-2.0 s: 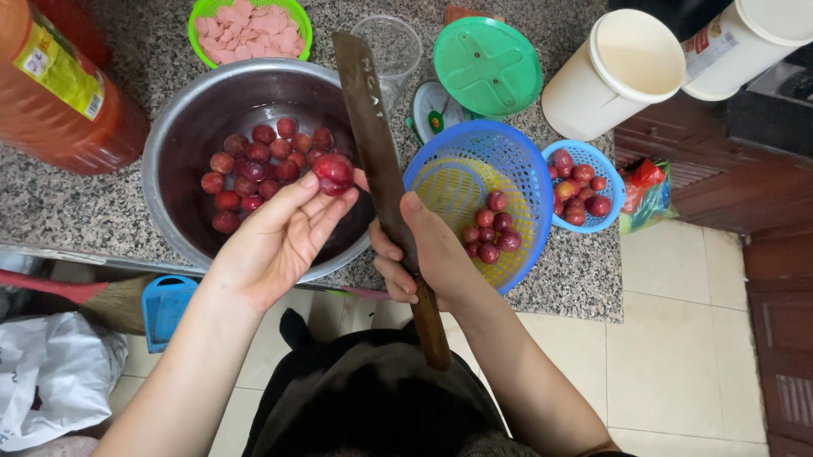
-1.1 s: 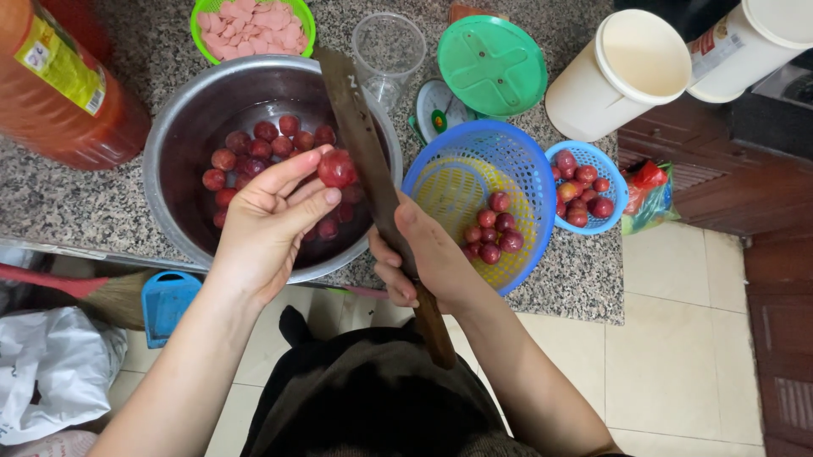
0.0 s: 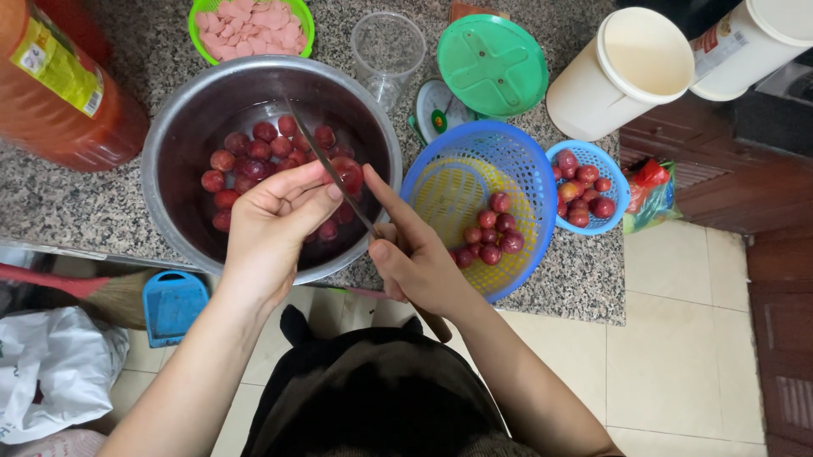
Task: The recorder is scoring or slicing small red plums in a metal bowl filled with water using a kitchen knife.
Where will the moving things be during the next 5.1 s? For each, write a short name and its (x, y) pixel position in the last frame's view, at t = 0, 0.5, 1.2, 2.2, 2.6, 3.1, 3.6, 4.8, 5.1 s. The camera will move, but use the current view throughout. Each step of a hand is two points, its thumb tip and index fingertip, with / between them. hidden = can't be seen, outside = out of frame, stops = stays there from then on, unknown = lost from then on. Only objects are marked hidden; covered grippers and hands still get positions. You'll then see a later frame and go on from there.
large kitchen knife with wooden handle: (365, 220) (367, 211) (348, 206) (350, 195) (436, 191) (632, 221) (615, 251) (332, 211) (325, 213)
small orange-red plum: (473, 236) (473, 236) (473, 236) (473, 236) hidden hidden hidden (316, 182) (316, 185)
left hand: (331, 193)/(331, 163) (342, 204)/(338, 168) (320, 198)/(311, 172) (320, 211)/(326, 187) (285, 167)/(274, 140) (487, 229)/(490, 226) (492, 215)/(490, 216) (311, 208)/(302, 173) (301, 197)/(315, 187)
right hand: (369, 249)/(371, 175) (375, 228)/(375, 173) (355, 221)/(351, 168) (367, 200)/(344, 170) (458, 180)/(421, 210) (668, 227)/(598, 204) (647, 245)/(584, 227) (335, 225)/(338, 175) (332, 236)/(337, 176)

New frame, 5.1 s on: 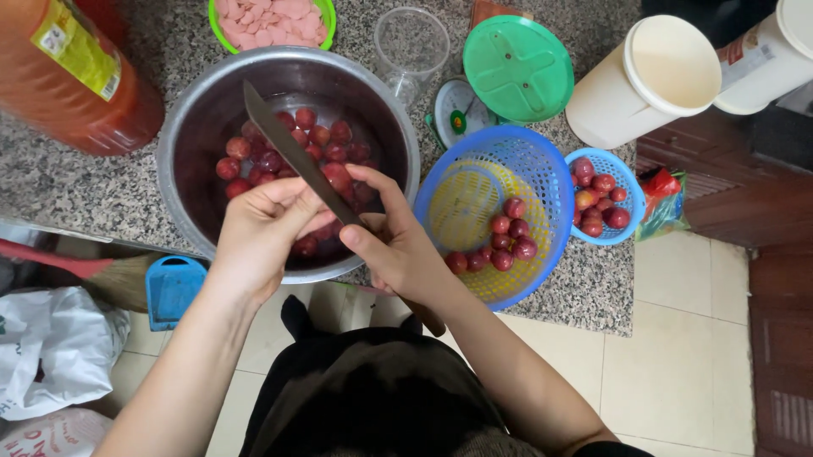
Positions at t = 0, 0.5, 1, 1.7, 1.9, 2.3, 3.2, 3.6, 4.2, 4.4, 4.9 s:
large kitchen knife with wooden handle: (340, 208) (350, 205) (364, 199) (371, 208) (365, 215) (364, 210) (366, 203) (391, 199) (626, 219) (674, 254) (634, 261)
small orange-red plum: (334, 179) (341, 174) (349, 181) (344, 172) (346, 172) (352, 177) (351, 178) (318, 154) hidden hidden hidden
dark purple-red plum: (525, 248) (525, 248) (525, 248) (525, 248) (525, 248) (525, 248) (525, 248) (525, 248) (525, 248) (525, 248) (529, 227)
left hand: (316, 190)/(330, 181) (322, 192)/(319, 165) (344, 202)/(334, 174) (326, 181)/(336, 162) (326, 182)/(332, 165) (332, 191)/(336, 171) (342, 198)/(335, 175) (313, 176)/(310, 153) (506, 234)/(512, 228) (516, 256)/(508, 244) (528, 233)/(527, 213)
right hand: (347, 232)/(354, 170) (356, 223)/(357, 165) (374, 208)/(363, 164) (377, 216)/(367, 166) (370, 230)/(366, 169) (372, 229)/(372, 171) (379, 218)/(367, 167) (411, 190)/(376, 166) (664, 220)/(596, 201) (713, 261)/(644, 231) (669, 256)/(614, 229)

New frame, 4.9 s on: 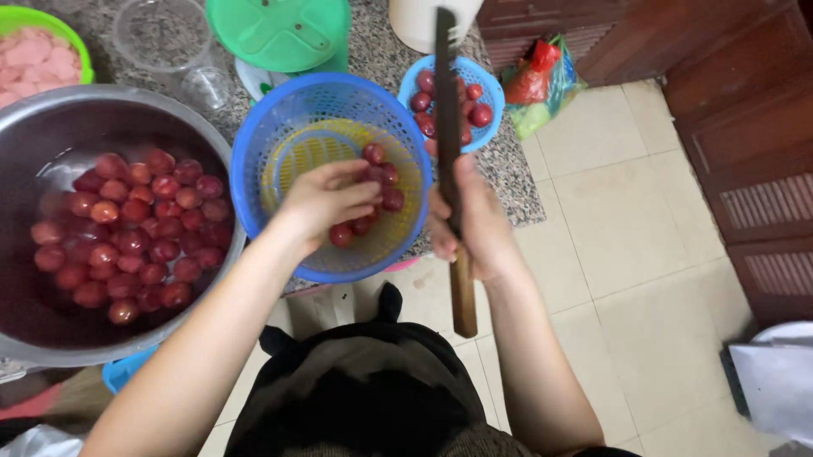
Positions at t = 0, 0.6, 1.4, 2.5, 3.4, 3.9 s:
large kitchen knife with wooden handle: (451, 174) (172, 268) (110, 277) (114, 270) (135, 285) (123, 278)
dark purple-red plum: (372, 179) (140, 222) (68, 250) (75, 253) (91, 245) (77, 249)
left hand: (369, 187)/(368, 165) (117, 246)/(119, 222) (63, 287)/(22, 260) (79, 287)/(33, 271) (74, 260)/(96, 237) (83, 283)/(52, 239)
right hand: (470, 156)/(425, 149) (173, 298)/(159, 212) (109, 291)/(103, 225) (105, 279)/(98, 224) (131, 296)/(105, 233) (123, 292)/(105, 226)

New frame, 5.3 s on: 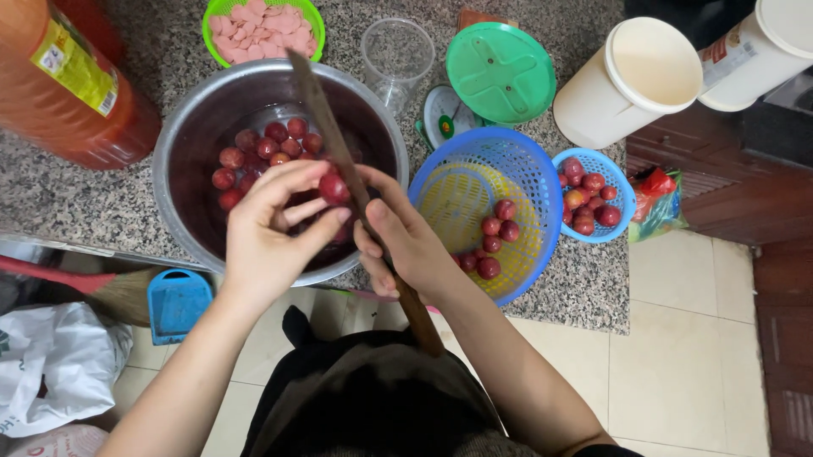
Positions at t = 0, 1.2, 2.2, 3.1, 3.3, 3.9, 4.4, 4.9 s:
large kitchen knife with wooden handle: (363, 203) (382, 204) (365, 220) (353, 215) (360, 209) (376, 213) (504, 216) (628, 268)
left hand: (340, 218)/(329, 172) (327, 197)/(320, 158) (325, 194)/(320, 168) (310, 185)/(337, 193) (333, 204)/(329, 176) (316, 231)/(344, 205) (339, 178)/(351, 164) (498, 275)/(494, 257)
right hand: (377, 203)/(352, 172) (403, 201)/(366, 198) (371, 230)/(359, 180) (360, 227)/(362, 182) (369, 215)/(356, 178) (386, 176)/(370, 239) (533, 173)/(467, 190) (672, 248)/(600, 238)

